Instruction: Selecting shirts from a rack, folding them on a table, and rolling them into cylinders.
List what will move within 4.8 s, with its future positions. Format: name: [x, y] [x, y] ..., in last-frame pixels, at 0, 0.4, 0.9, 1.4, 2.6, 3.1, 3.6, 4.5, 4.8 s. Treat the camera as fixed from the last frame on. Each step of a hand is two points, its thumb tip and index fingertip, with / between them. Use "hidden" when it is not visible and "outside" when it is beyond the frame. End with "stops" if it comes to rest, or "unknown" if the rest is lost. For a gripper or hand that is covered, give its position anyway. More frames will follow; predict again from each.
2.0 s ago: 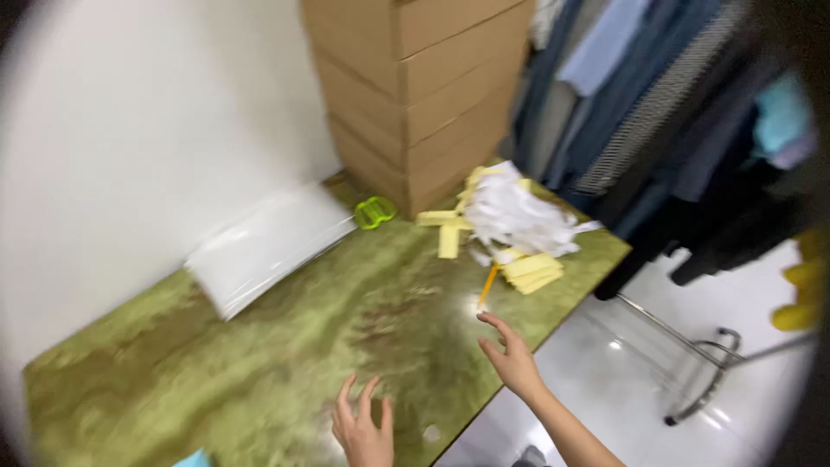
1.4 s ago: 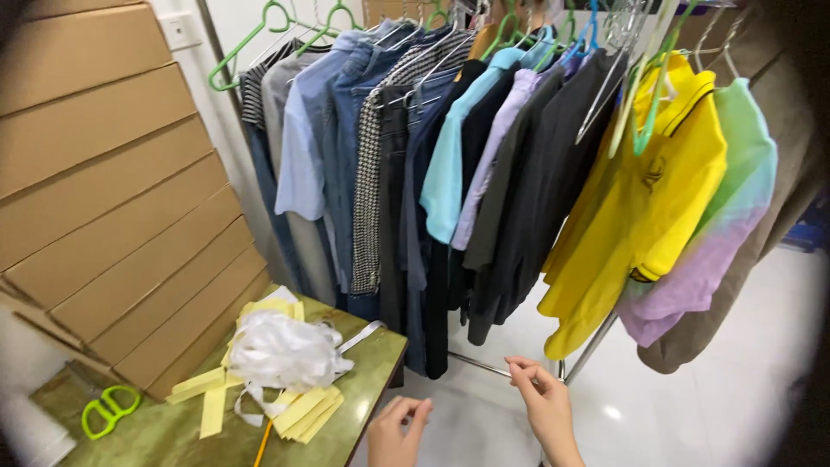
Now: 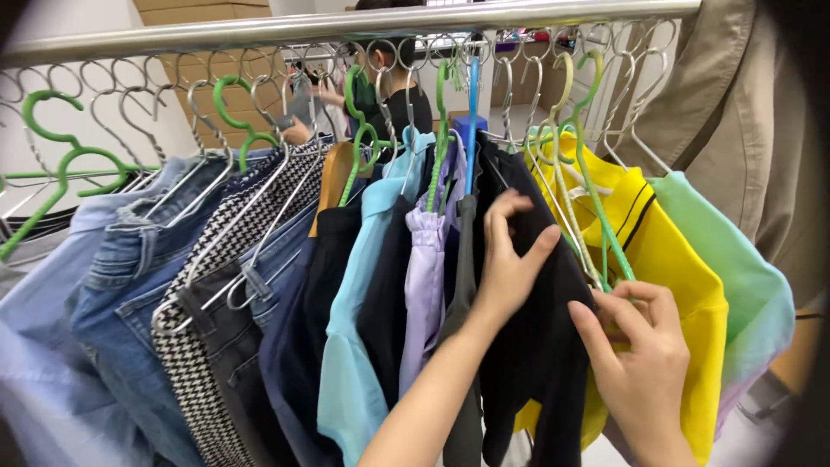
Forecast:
dark gray printed T-shirt: [462, 311] [462, 311] [462, 311] [462, 311] [462, 311] [462, 311] [462, 311] [470, 343] [455, 355]
black shirt: [538, 311] [529, 299] [491, 330] [502, 333] [524, 369] [541, 409] stops
left hand: [552, 234]/[529, 209] [553, 220]/[531, 203] [535, 286]/[485, 292] [514, 319]/[498, 288] [505, 256]/[505, 267] [465, 225]/[439, 193] [471, 240]/[462, 195] [494, 243]/[472, 238] [485, 278]/[460, 270]
right hand: [579, 311]/[591, 297] [565, 311]/[571, 306] [507, 322]/[516, 327] [506, 327]/[517, 327] [524, 328]/[535, 333] [563, 329]/[562, 316] [488, 277]/[484, 256] [482, 286]/[491, 290] [460, 320]/[484, 303]

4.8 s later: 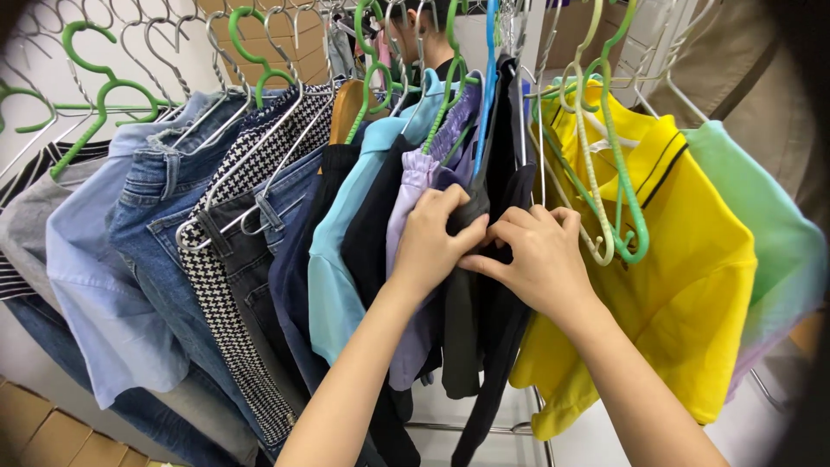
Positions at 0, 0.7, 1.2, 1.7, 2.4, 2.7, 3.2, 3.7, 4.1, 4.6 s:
dark gray printed T-shirt: [460, 298] [458, 326] [444, 352] [452, 375] [468, 385] [497, 411] outside outside outside outside
blue plastic hanger: [486, 104] [481, 136] [487, 142] [552, 104] [497, 185] [497, 185] [497, 185] hidden hidden hidden
left hand: [492, 221]/[469, 213] [465, 250]/[465, 261] [465, 254]/[460, 253] [475, 249]/[466, 259] [485, 270]/[472, 250] [498, 304]/[482, 300] [577, 436]/[568, 437] outside outside outside
right hand: [463, 260]/[489, 246] [480, 259]/[462, 195] [477, 242]/[477, 175] [556, 115]/[616, 34] [554, 255]/[591, 226] [520, 340]/[541, 324] [590, 400]/[571, 393] outside outside outside

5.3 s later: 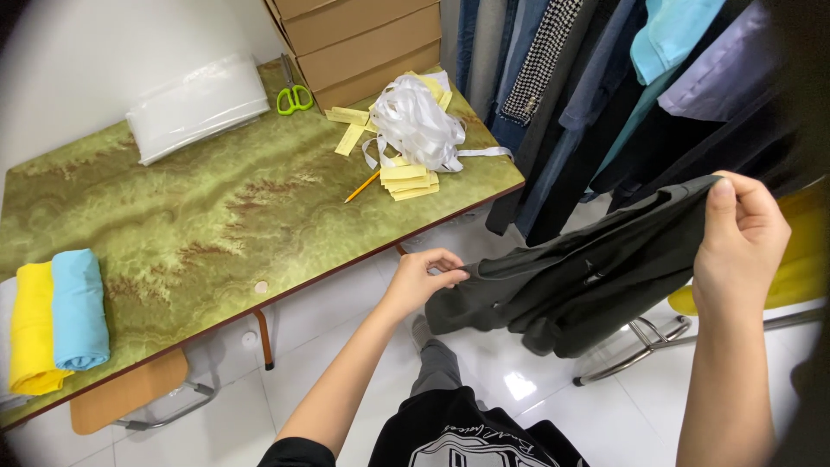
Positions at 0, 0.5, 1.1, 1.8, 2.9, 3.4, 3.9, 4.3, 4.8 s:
dark gray printed T-shirt: [577, 279] [518, 290] [507, 306] [527, 311] [547, 317] [555, 307] [576, 294] [581, 301] [587, 306]
left hand: [466, 277]/[461, 272] [401, 219]/[402, 224] [395, 242]/[390, 250] [544, 257]/[548, 263] [568, 280]/[579, 264] [561, 261]/[563, 229] [509, 257]/[525, 252] [519, 273]/[519, 264] [510, 280]/[513, 274]
right hand: [720, 181]/[715, 177] [613, 262]/[618, 250] [649, 270]/[644, 276] [552, 279]/[540, 278] [583, 272]/[596, 231] [585, 244]/[598, 240] [598, 229]/[623, 224] [612, 236]/[635, 232] [654, 247]/[686, 242]

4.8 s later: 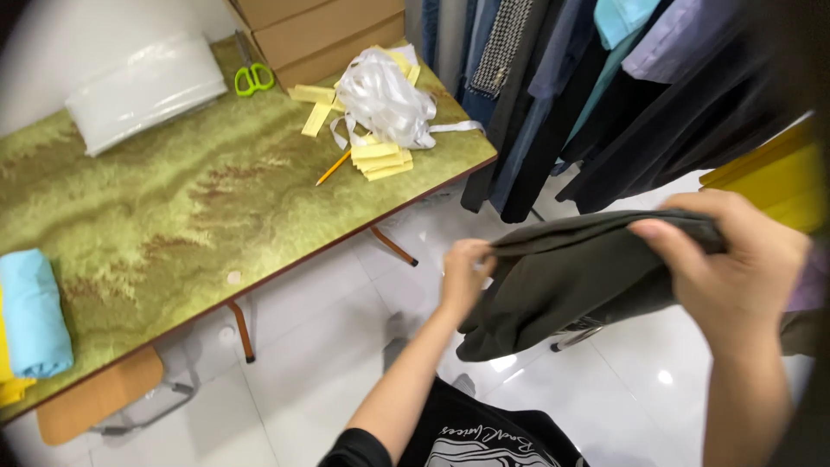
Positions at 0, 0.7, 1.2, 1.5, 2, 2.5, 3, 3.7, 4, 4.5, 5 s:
dark gray printed T-shirt: [571, 279] [462, 280] [291, 364] [233, 404] [173, 405] [132, 295] [116, 146] [187, 151] [190, 154] [170, 143] [171, 153]
left hand: [493, 258]/[495, 253] [322, 308]/[314, 313] [93, 417]/[101, 422] outside outside outside outside [86, 178]/[92, 186] [105, 195]/[97, 202] [76, 184]/[76, 188] [124, 200]/[85, 190]
right hand: [637, 216]/[668, 209] [584, 198]/[589, 191] [375, 216]/[371, 201] [266, 221]/[267, 201] [159, 285]/[166, 269] [73, 138]/[74, 123] outside [180, 80]/[197, 81] [192, 88]/[193, 73] [147, 142]/[140, 125] [137, 159]/[127, 134]

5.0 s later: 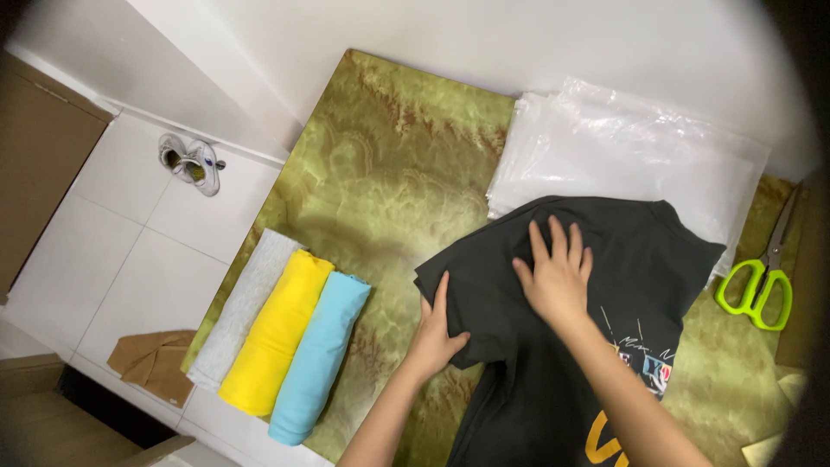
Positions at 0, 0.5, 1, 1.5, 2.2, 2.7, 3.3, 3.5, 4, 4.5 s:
dark gray printed T-shirt: [564, 331] [566, 354] [583, 384] [578, 390] [574, 390] [567, 381] [574, 370] [574, 372] [576, 372] [578, 346]
left hand: [469, 331]/[445, 270] [456, 335]/[466, 267] [548, 415]/[571, 399] [507, 401]/[483, 344] [483, 363]/[482, 349] [476, 362]/[482, 359] [477, 361]/[489, 331] [479, 365]/[490, 334] [483, 341]/[489, 328] [584, 221]/[567, 193]
right hand: [516, 264]/[534, 225] [488, 368]/[487, 346] [584, 392]/[600, 382] [528, 381]/[538, 360] [556, 400]/[583, 349] [603, 397]/[621, 377] [598, 351]/[608, 354] [589, 353]/[613, 350] [608, 355]/[647, 333] [667, 270]/[690, 245]

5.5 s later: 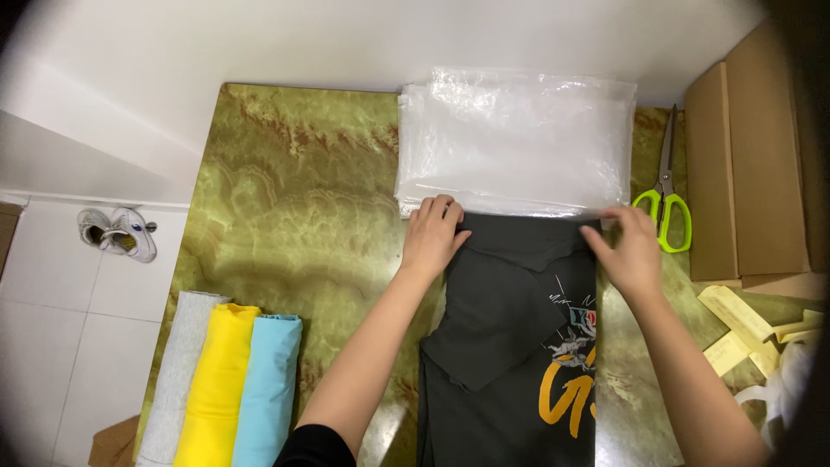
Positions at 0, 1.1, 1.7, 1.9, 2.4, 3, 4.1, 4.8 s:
dark gray printed T-shirt: [516, 344] [510, 363] [508, 385] [508, 389] [509, 421] [506, 427] [500, 421] [502, 459]
left hand: [465, 236]/[456, 223] [461, 274]/[463, 235] [459, 310]/[454, 305] [456, 300]/[462, 250] [450, 363]/[459, 356] [457, 361]/[462, 315] [447, 359]/[453, 310] [445, 414]/[450, 380]
right hand: [585, 233]/[602, 217] [580, 286]/[583, 265] [573, 314]/[584, 321] [564, 317]/[576, 282] [586, 371]/[580, 359] [563, 372]/[568, 348] [553, 367]/[560, 333] [559, 421]/[573, 379]

